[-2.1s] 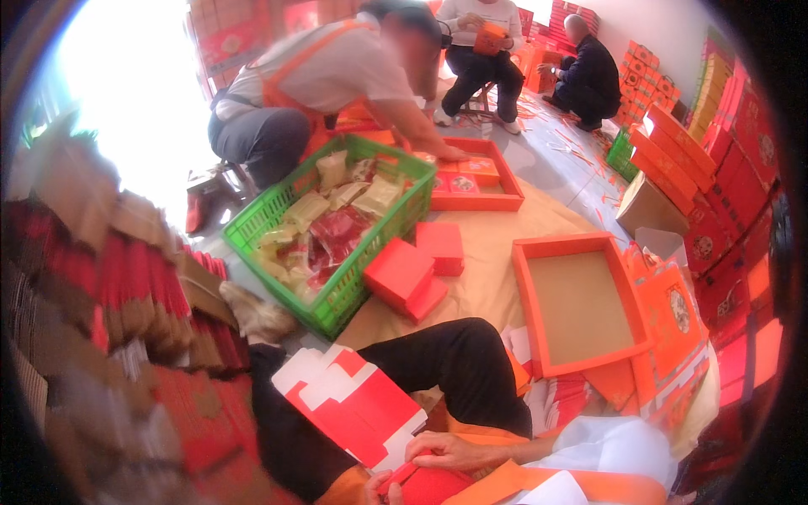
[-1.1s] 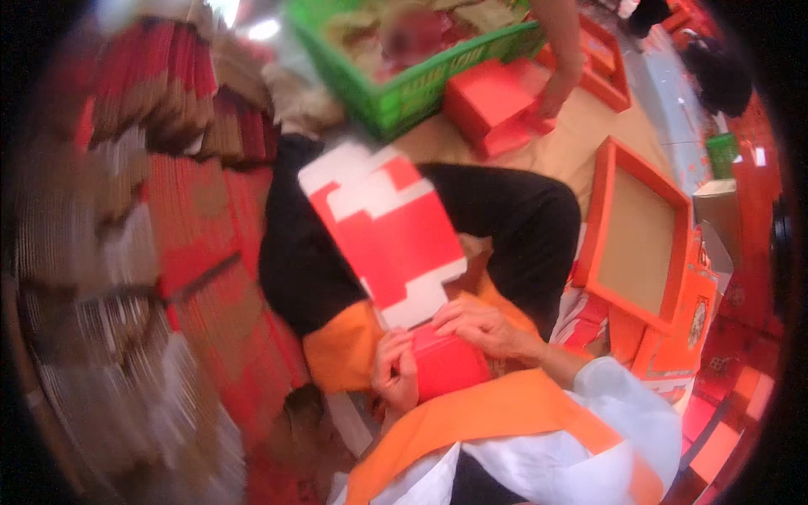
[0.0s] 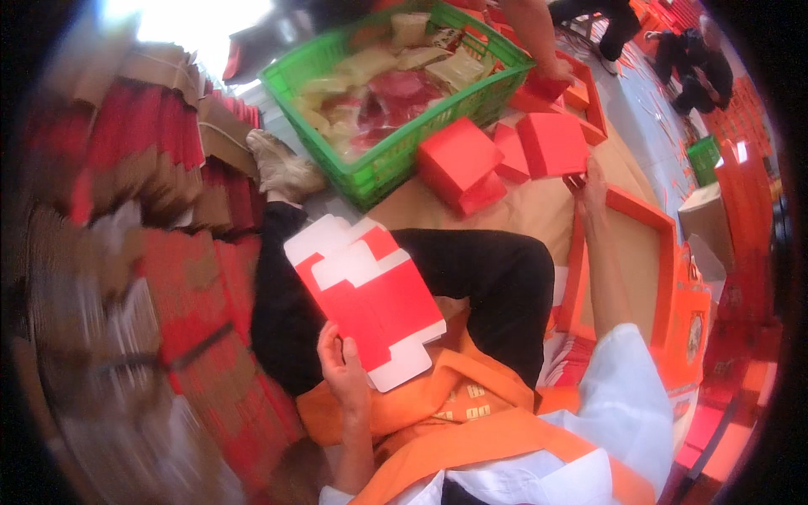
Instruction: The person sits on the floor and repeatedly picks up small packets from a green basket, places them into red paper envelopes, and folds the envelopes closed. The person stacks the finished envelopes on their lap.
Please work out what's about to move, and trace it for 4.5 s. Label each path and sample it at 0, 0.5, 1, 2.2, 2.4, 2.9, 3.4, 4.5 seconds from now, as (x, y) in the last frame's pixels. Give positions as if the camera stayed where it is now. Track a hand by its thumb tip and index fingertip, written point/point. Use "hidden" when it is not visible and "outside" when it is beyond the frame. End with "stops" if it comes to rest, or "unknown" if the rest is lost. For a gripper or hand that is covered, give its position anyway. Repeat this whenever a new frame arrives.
red folding paper box: (552, 144) (514, 152) (514, 152) (514, 152) (514, 152) (514, 152) (514, 152) hidden
red folding paper box: (379, 313) (377, 315) (367, 311) (381, 339) (349, 348) (373, 347) (396, 349) (422, 419)
stack of flat red and white box blanks: (348, 274) (333, 286) (330, 287) (364, 290) stops
left hand: (347, 341)/(336, 328) (365, 328)/(324, 319) (371, 327)/(329, 316) (374, 344)/(362, 326) (376, 344)/(364, 326) (378, 348)/(368, 331) (381, 349)/(374, 333) (377, 372)/(374, 356)
right hand: (592, 157)/(583, 152) (528, 190)/(521, 173) (400, 324)/(388, 297) (399, 356)/(381, 352) (401, 350)/(386, 350) (406, 349)/(395, 344) (416, 346)/(394, 338) (404, 390)/(405, 385)

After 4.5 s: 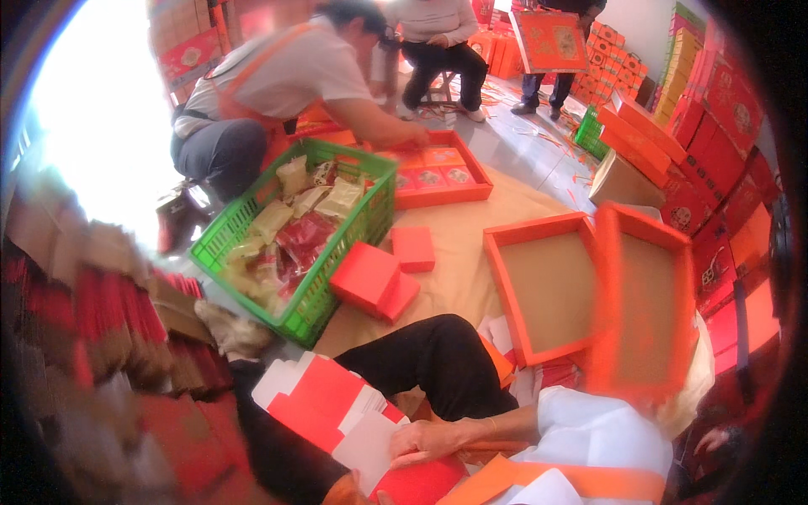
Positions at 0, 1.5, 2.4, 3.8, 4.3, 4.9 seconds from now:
red folding paper box: (414, 477) (423, 485) (424, 479) (323, 451) (328, 454) (338, 432)
red plastic snack packet: hidden hidden hidden (320, 244) (312, 248) (332, 366)
left hand: (365, 456)/(359, 445) (379, 480)/(375, 472) (388, 485)/(387, 476) (292, 476)/(288, 469) (299, 475)/(300, 466) (321, 463)/(307, 459)
right hand: (397, 464)/(397, 461) (400, 458)/(388, 458) (411, 442)/(403, 453) (325, 273)/(322, 272) (316, 242)/(301, 239) (350, 371)/(344, 350)

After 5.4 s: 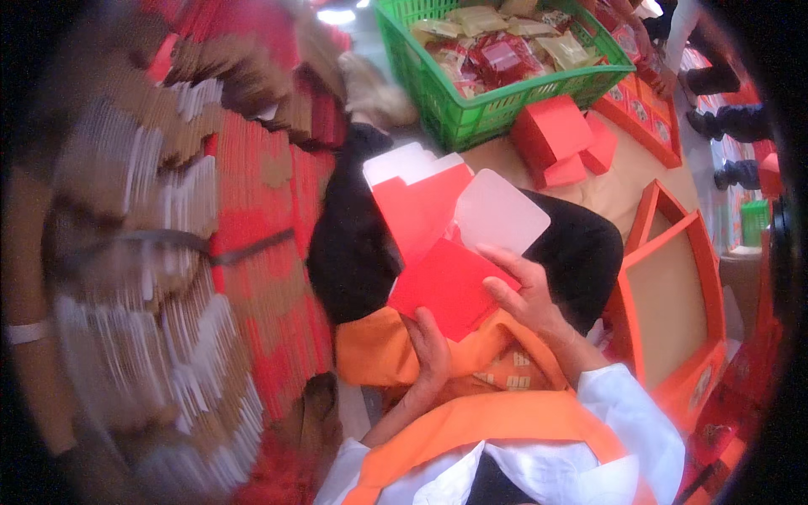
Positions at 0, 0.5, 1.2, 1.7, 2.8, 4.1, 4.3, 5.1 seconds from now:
red folding paper box: (451, 285) (482, 375) (473, 371) (473, 372) (479, 373) (614, 134) stops
red folding paper box: (420, 208) (420, 208) (420, 208) (420, 208) (420, 208) (426, 214) (437, 210) (427, 233)
stack of flat red and white box blanks: (420, 215) (420, 215) (420, 215) (420, 215) (420, 215) (430, 222) (440, 218) (434, 225)
red plastic snack packet: (454, 237) (472, 343) hidden hidden hidden hidden hidden hidden
left hand: (415, 310)/(402, 291) (438, 346)/(448, 338) (442, 350)/(432, 339) (438, 347)/(433, 333) (453, 360)/(455, 355) (430, 252)/(386, 233) (437, 247)/(391, 229) (386, 274)/(404, 266)
right hand: (488, 284)/(483, 253) (490, 353)/(480, 345) (479, 343)/(481, 328) (475, 336)/(472, 329) (499, 355)/(489, 355) (641, 162)/(639, 153) (516, 243)/(518, 206) (486, 271)/(468, 264)

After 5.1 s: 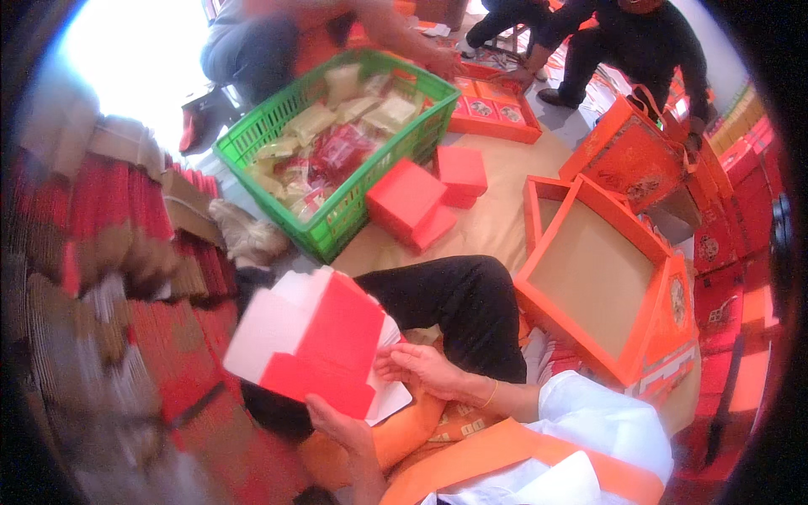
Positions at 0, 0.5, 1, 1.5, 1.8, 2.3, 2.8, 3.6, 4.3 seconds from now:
red folding paper box: (326, 347) (366, 367) (350, 393) (412, 427) (418, 433) (422, 430) (422, 429) (420, 433) (341, 394)
red plastic snack packet: (341, 149) (341, 149) (341, 149) (341, 149) (341, 149) (341, 149) (341, 149) (341, 149) (341, 169)
left hand: (307, 393)/(323, 379) (340, 397)/(340, 382) (339, 414)/(329, 407) (383, 438)/(371, 420) (374, 436)/(367, 429) (382, 425)/(374, 416) (377, 427)/(377, 415) (404, 427)/(384, 409) (320, 418)/(303, 410)
right hand: (392, 354)/(377, 354) (384, 386)/(373, 371) (425, 422)/(410, 418) (412, 411)/(411, 405) (412, 391)/(403, 378) (405, 402)/(399, 392) (409, 393)/(400, 397) (409, 408)/(404, 410) (339, 165)/(323, 159)

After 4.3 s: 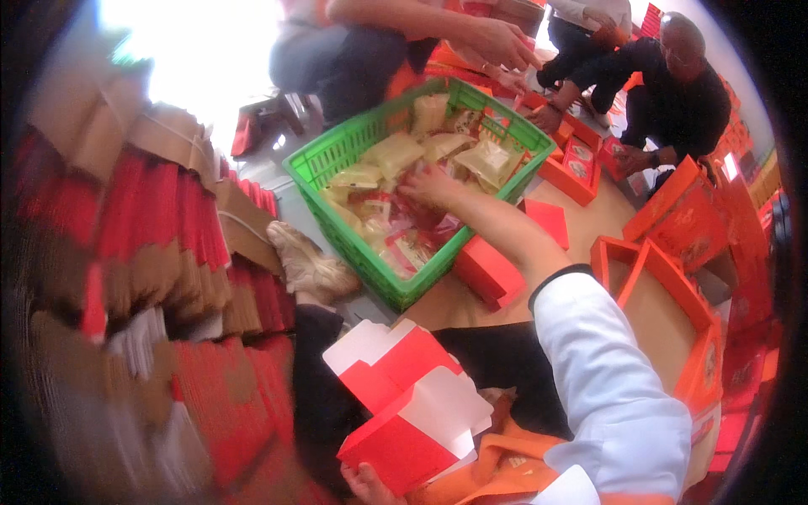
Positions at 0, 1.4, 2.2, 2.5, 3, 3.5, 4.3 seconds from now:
red folding paper box: (401, 444) (408, 425) (483, 473) (481, 498) (483, 498) (490, 502) (494, 493)
red plastic snack packet: (423, 202) (449, 384) (460, 457) (468, 484) hidden hidden hidden
left hand: (375, 466)/(354, 455) (394, 459)/(353, 451) (441, 488)/(427, 463) (452, 502)/(449, 480) (453, 497)/(437, 493) (461, 494)/(457, 487) (458, 481)/(461, 478)
right hand: (423, 198)/(406, 188) (463, 398)/(460, 387) (494, 450)/(478, 432) (490, 478)/(490, 474) (494, 474)/(494, 461) (500, 473)/(496, 471) (512, 470)/(496, 461)

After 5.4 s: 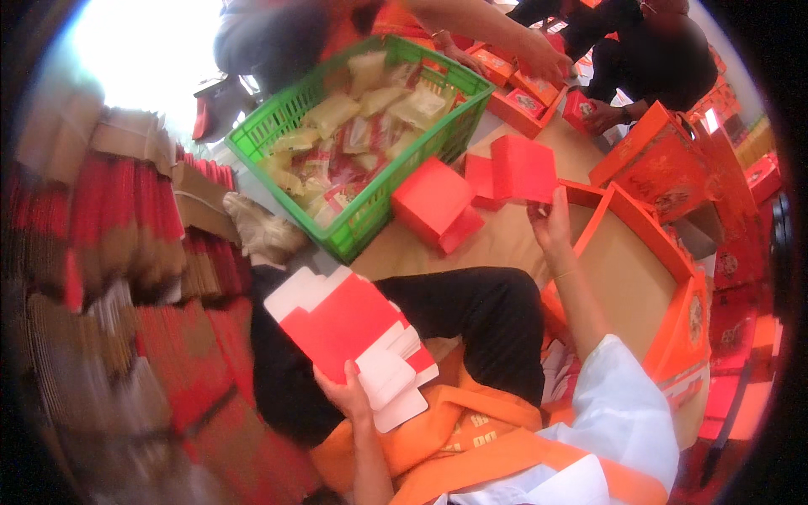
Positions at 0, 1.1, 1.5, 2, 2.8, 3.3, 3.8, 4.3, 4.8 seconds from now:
red folding paper box: (523, 169) (490, 170) stops
red folding paper box: (343, 326) (364, 343) (375, 385) (402, 410) (425, 429) (434, 432) (433, 429) (437, 426) (396, 394)
left hand: (347, 363)/(315, 359) (356, 396)/(360, 406) (375, 400)/(361, 383) (389, 438)/(373, 422) (397, 435)/(374, 427) (399, 425)/(395, 417) (397, 428)/(388, 408) (405, 426)/(403, 422) (371, 402)/(346, 378)
right hand: (557, 187)/(548, 183) (425, 346)/(406, 346) (401, 416)/(390, 400) (423, 382)/(414, 342) (436, 398)/(441, 383) (430, 397)/(424, 394) (432, 393)/(422, 394) (434, 390)/(427, 399) (386, 330)/(388, 330)

